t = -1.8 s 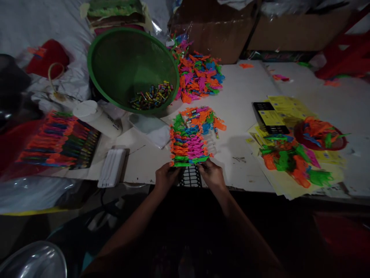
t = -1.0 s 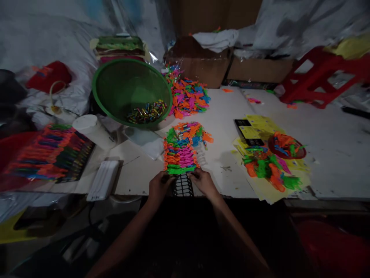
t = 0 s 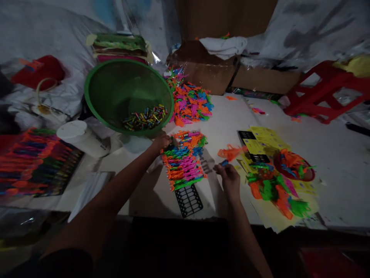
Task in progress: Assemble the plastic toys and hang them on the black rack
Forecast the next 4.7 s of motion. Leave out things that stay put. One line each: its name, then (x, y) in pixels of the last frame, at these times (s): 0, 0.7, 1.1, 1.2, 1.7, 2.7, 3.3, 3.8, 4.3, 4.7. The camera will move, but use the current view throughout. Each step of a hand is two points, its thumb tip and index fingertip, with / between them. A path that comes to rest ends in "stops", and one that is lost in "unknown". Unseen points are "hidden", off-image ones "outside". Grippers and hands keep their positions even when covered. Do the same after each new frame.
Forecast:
black rack with toys: (185, 178) (185, 178) (181, 180) (180, 180) (180, 180) (184, 181) (187, 188) (201, 189) stops
blue toy gun: (171, 145) (154, 213) (169, 194) (170, 193) (173, 191) (188, 203) stops
orange toy gun: (230, 154) (200, 199) (195, 197) (192, 197) (193, 190) (197, 198) (198, 205) (212, 209) stops
orange toy gun: hidden hidden hidden hidden hidden hidden hidden hidden (189, 155) (182, 139)
green toy gun: hidden hidden hidden hidden hidden (202, 144) (202, 144) (202, 144) (212, 145) (218, 147)
left hand: (169, 145)/(171, 143) (158, 208)/(158, 203) (169, 198)/(166, 199) (170, 197)/(167, 199) (171, 196)/(167, 198) (172, 201)/(169, 200) (171, 210)/(169, 210) unknown
right hand: (217, 167)/(216, 168) (192, 200)/(190, 195) (190, 198)/(186, 191) (189, 198)/(185, 191) (187, 192)/(185, 189) (188, 199)/(191, 198) (195, 203)/(197, 209) (221, 177)/(217, 177) (216, 146)/(216, 146) (217, 152)/(221, 153)

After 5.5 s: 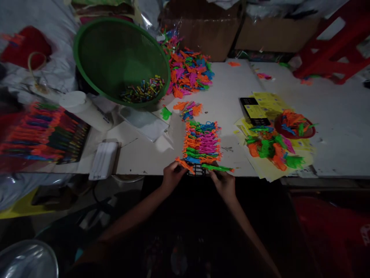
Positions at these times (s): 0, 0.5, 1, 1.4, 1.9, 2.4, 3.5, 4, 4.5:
black rack with toys: (200, 148) (197, 147) (193, 147) (194, 148) (194, 147) (193, 145) (191, 146) (183, 130) (182, 148)
green toy gun: (217, 168) (210, 166) (205, 166) (206, 169) (207, 169) (206, 167) (202, 166) hidden hidden
left hand: (187, 167)/(186, 166) (186, 164)/(183, 167) (181, 167)/(181, 167) (182, 168)/(182, 166) (190, 167)/(177, 151) (188, 169)/(175, 158) (176, 159)/(163, 143) (171, 142)/(168, 132) (175, 169)/(172, 165)
right hand: (209, 170)/(209, 170) (205, 168)/(203, 163) (200, 168)/(199, 168) (201, 169)/(199, 165) (201, 168)/(199, 165) (199, 168)/(198, 162) (208, 163)/(205, 162) (204, 116)/(202, 112) unknown

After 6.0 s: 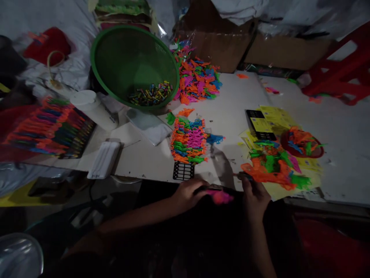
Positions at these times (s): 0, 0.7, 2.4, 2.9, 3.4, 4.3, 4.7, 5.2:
pink toy gun: (220, 197) (175, 162) (177, 169) stops
orange toy gun: (265, 175) (198, 166) (196, 170) stops
blue toy gun: hidden hidden (197, 125) (201, 120) (87, 141) (175, 179) (176, 173) (179, 174)
blue toy gun: (216, 139) (216, 139) (216, 139) (217, 139) (252, 170) (199, 174) (199, 175) (202, 176)
left hand: (206, 189)/(207, 187) (175, 167)/(175, 167) (176, 120)/(181, 118) (190, 116)/(192, 117) (131, 154)/(128, 151) (174, 179)/(175, 174) (175, 176)/(176, 175) (174, 176)/(176, 176)
right hand: (240, 179)/(239, 175) (196, 171)/(195, 168) (205, 144)/(201, 144) (212, 147)/(215, 150) (227, 170)/(227, 167) (195, 179)/(193, 176) stops

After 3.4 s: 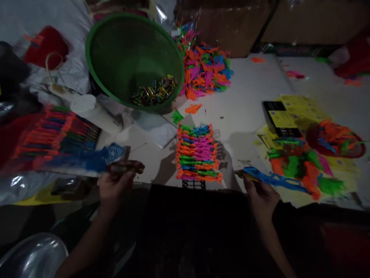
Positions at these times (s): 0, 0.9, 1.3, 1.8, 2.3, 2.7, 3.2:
blue toy gun: (87, 161) (185, 188) (186, 183) (188, 183) (189, 183) stops
blue toy gun: (275, 180) (210, 181) (210, 182) (214, 185) (208, 186) stops
left hand: (137, 167)/(133, 163) (184, 185)/(184, 180) (184, 183)/(186, 181) (184, 182)/(186, 181) (186, 181)/(183, 179) (184, 180)/(184, 178) (165, 159)/(167, 158)
right hand: (244, 179)/(243, 174) (206, 186)/(204, 181) (206, 185)/(204, 180) (206, 185)/(204, 182) (203, 184)/(203, 179) (203, 183)/(201, 180) (212, 183)/(208, 179)

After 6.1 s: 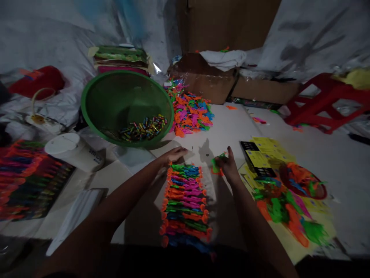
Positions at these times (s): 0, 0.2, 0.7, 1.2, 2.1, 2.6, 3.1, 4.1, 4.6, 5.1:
green toy gun: (217, 164) (224, 163) (227, 204) (231, 223) outside outside (145, 201) (154, 202) stops
small pink toy part: hidden (178, 143) (199, 197) (206, 217) (250, 276) (239, 271) (150, 198) hidden hidden hidden
green toy gun: hidden hidden hidden hidden hidden hidden hidden (217, 183) (221, 182) (222, 190)
left hand: (188, 151)/(188, 152) (181, 139)/(182, 140) (196, 194)/(189, 182) (204, 218)/(205, 201) (242, 277)/(251, 273) (234, 276)/(237, 252) (136, 212)/(139, 200) (133, 130)/(132, 133) unknown
right hand: (215, 156)/(225, 146) (225, 154)/(229, 146) (231, 190)/(248, 166) (236, 210)/(256, 185) outside/(316, 263) (288, 269)/(284, 230) (198, 169)/(199, 169) (216, 186)/(218, 188) (218, 185)/(219, 188) unknown

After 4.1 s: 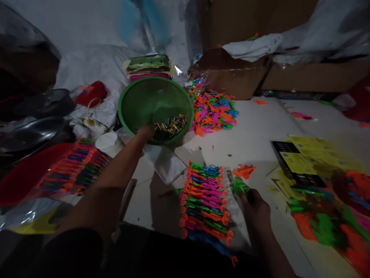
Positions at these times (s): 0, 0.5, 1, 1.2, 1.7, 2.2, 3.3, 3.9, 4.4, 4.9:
green toy gun: (240, 186) (245, 186) (246, 194) (246, 194) (246, 194) (246, 194) (247, 216) (271, 242) (253, 220) (250, 213)
handful of small colorful cylinders: hidden hidden (201, 162) (232, 191) outside outside (229, 223) (234, 241) (234, 235) (232, 236)

